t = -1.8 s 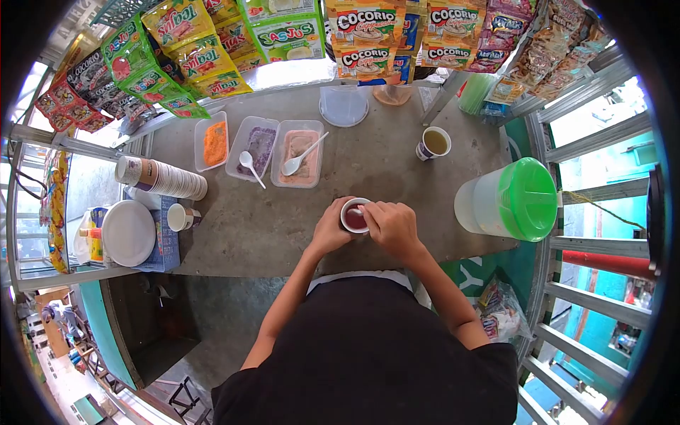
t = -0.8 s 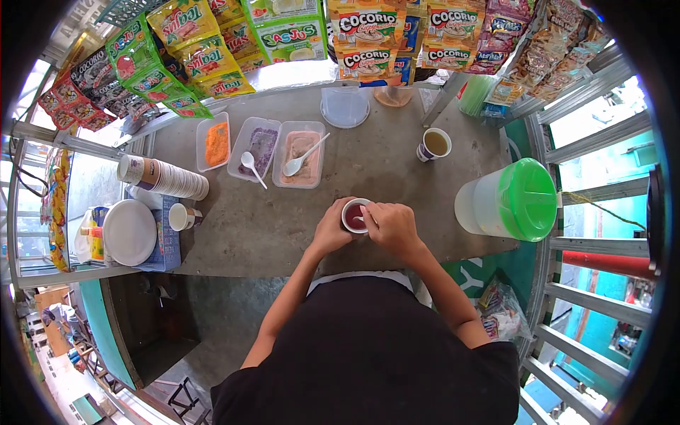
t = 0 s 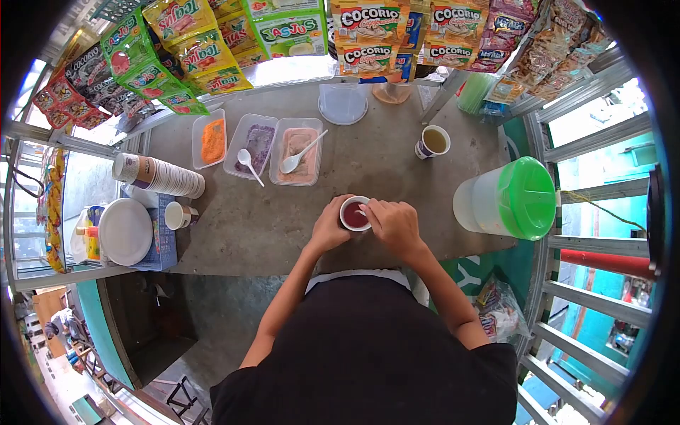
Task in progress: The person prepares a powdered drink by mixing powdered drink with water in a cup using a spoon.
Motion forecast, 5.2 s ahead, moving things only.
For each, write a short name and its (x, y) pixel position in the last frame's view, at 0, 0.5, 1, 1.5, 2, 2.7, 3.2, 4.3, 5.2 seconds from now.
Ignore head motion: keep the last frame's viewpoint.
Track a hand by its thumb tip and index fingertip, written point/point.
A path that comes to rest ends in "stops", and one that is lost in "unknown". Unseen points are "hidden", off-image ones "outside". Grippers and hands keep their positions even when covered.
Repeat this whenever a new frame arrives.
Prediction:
right hand: (364, 208)/(370, 211) (367, 226)/(369, 222) (373, 217)/(376, 218) (371, 212)/(376, 215) (367, 215)/(371, 215) stops

